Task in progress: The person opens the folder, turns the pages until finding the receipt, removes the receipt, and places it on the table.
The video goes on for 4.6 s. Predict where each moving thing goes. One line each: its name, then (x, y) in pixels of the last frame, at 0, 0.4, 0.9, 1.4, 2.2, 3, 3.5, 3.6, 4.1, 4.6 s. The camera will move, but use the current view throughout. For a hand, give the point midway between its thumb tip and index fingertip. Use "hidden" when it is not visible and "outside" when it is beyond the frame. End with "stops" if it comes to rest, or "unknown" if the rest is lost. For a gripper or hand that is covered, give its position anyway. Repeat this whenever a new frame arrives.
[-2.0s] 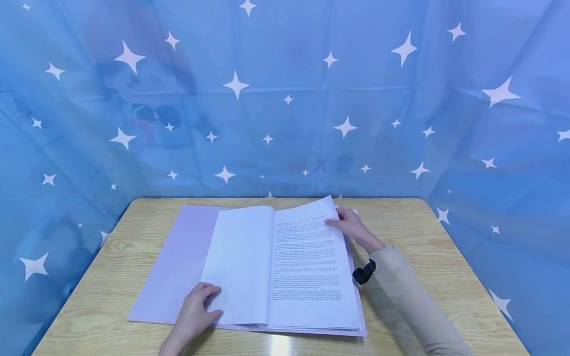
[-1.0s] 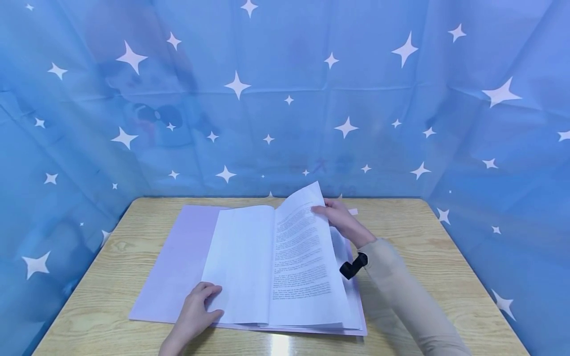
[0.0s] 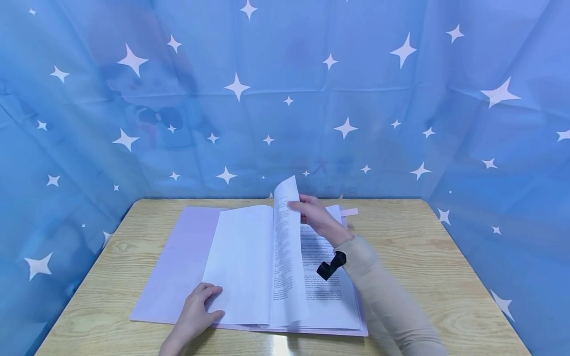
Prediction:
white printed page: (289, 255) (275, 253) (264, 259) (254, 263) (247, 263) (240, 261) stops
left hand: (230, 303) (230, 296) (231, 285) (238, 277) (230, 285) (216, 282) (213, 286) (213, 288) (216, 292) (216, 293)
right hand: (293, 203) (282, 204) (268, 209) (260, 213) (253, 215) (269, 214) (283, 213) (285, 213) (290, 213) (296, 212)

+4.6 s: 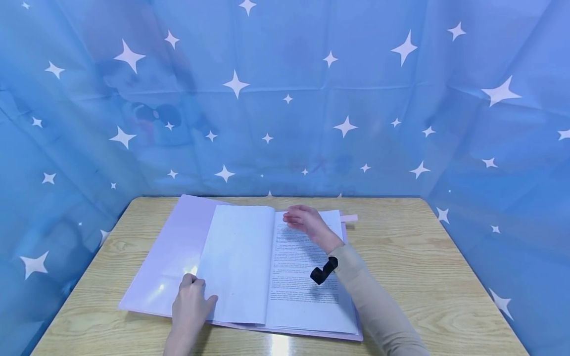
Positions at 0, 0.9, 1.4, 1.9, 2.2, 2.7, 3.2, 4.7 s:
right hand: (295, 211) (309, 203) (327, 195) (338, 193) (342, 196) (341, 199) (341, 206) (337, 209)

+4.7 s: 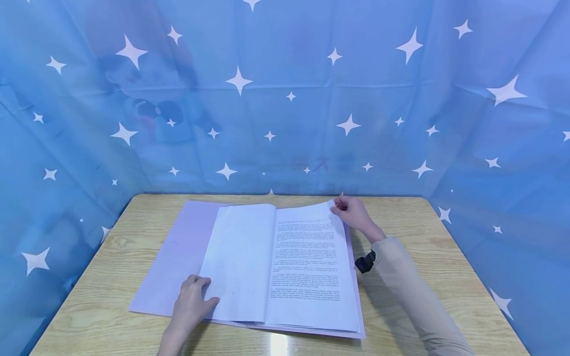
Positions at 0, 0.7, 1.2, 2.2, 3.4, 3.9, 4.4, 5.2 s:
white printed page: (309, 265) (309, 264) (309, 263) (306, 260) (294, 255) (284, 251) (267, 251) (250, 253)
right hand: (339, 208) (336, 213) (339, 222) (331, 228) (296, 212) (287, 210) (275, 213) (257, 220)

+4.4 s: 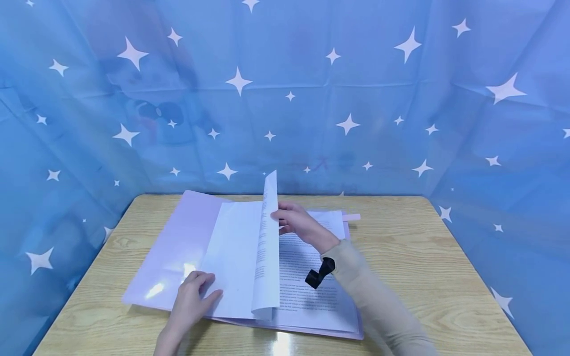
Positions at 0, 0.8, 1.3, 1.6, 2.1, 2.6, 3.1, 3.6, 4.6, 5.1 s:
white printed page: (267, 250) (251, 253) (249, 256) (248, 257) (247, 258) (245, 259) (241, 257) stops
left hand: (224, 285) (230, 278) (241, 281) (253, 287) (237, 280) (221, 278) (212, 277) (208, 283) (217, 291) (219, 294)
right hand: (275, 213) (257, 219) (251, 221) (246, 224) (242, 224) (242, 224) (247, 222) (265, 219) (299, 212) (313, 206)

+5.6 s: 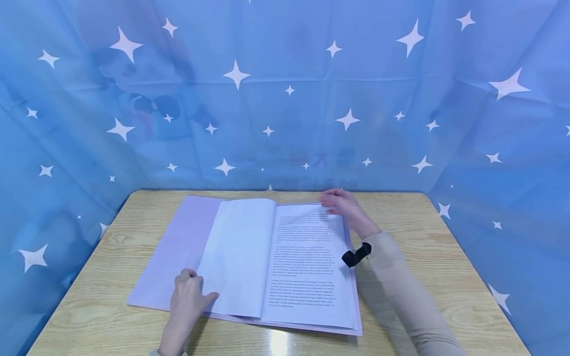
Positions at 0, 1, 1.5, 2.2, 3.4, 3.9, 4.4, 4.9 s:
white printed page: (308, 264) (308, 264) (308, 264) (308, 263) (308, 257) (303, 253) (297, 250) (289, 248)
right hand: (330, 196) (346, 195) (345, 196) (343, 196) (334, 203) (323, 204) (306, 207) (290, 210)

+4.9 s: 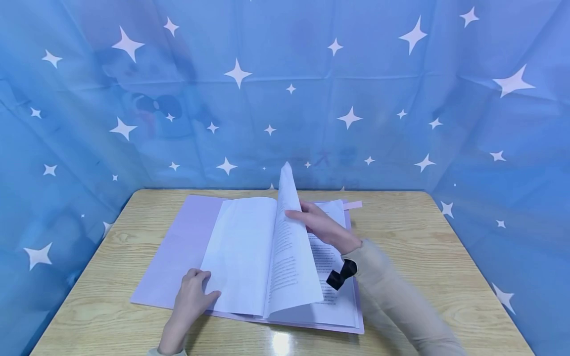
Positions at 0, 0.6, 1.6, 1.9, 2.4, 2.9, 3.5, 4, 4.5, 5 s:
white printed page: (290, 247) (272, 247) (236, 254) stops
left hand: (220, 285) (220, 285) (211, 283) (204, 277) (208, 282) (202, 283) (219, 284) stops
right hand: (291, 209) (273, 219) (267, 229) (268, 231) (269, 232) (270, 232) (270, 234) (284, 220) (327, 195) (343, 191)

